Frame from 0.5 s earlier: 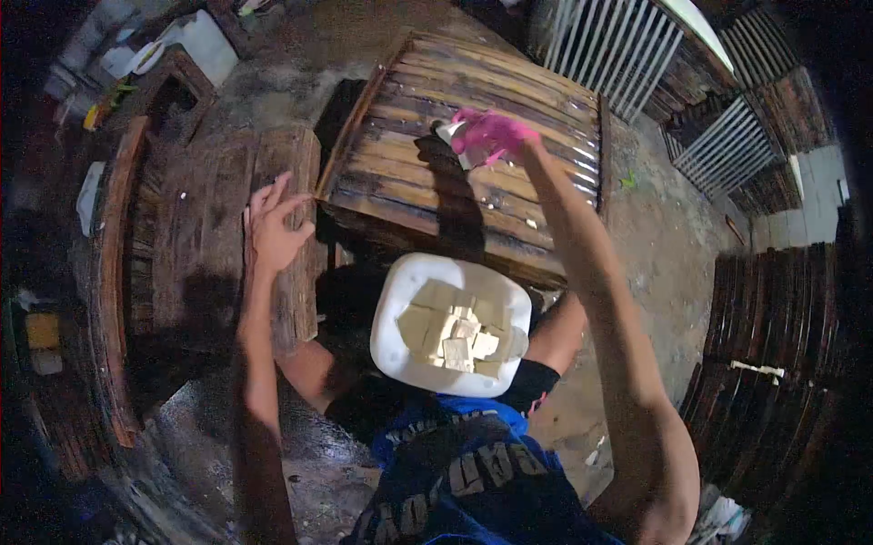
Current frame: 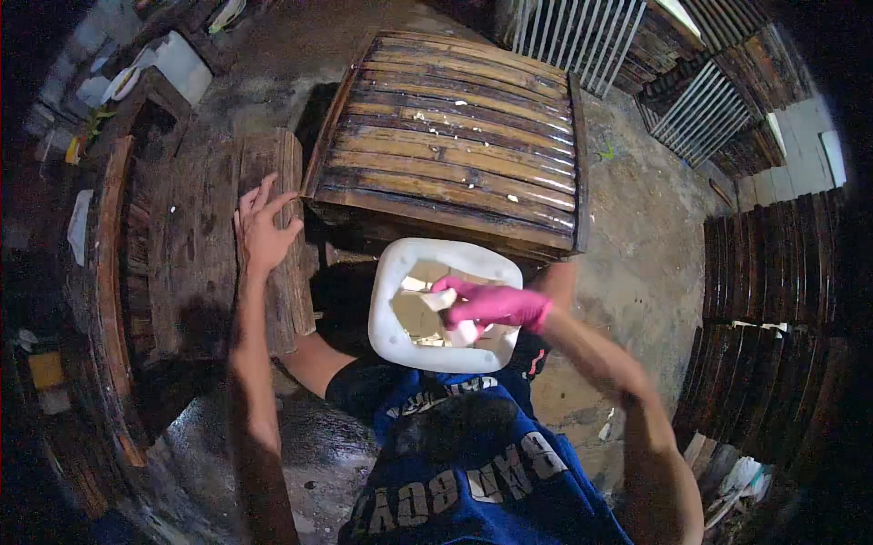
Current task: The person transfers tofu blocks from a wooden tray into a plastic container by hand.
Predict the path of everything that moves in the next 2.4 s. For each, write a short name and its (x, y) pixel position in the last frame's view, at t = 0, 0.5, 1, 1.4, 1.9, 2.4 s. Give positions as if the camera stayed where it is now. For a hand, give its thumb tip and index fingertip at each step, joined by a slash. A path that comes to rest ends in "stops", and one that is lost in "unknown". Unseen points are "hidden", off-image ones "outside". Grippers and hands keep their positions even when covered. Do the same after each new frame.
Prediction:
right hand: (449, 323)/(434, 293) (419, 274)/(431, 266) (412, 321)/(395, 294) (426, 339)/(405, 319) (426, 334)/(427, 326) (467, 341)/(476, 340)

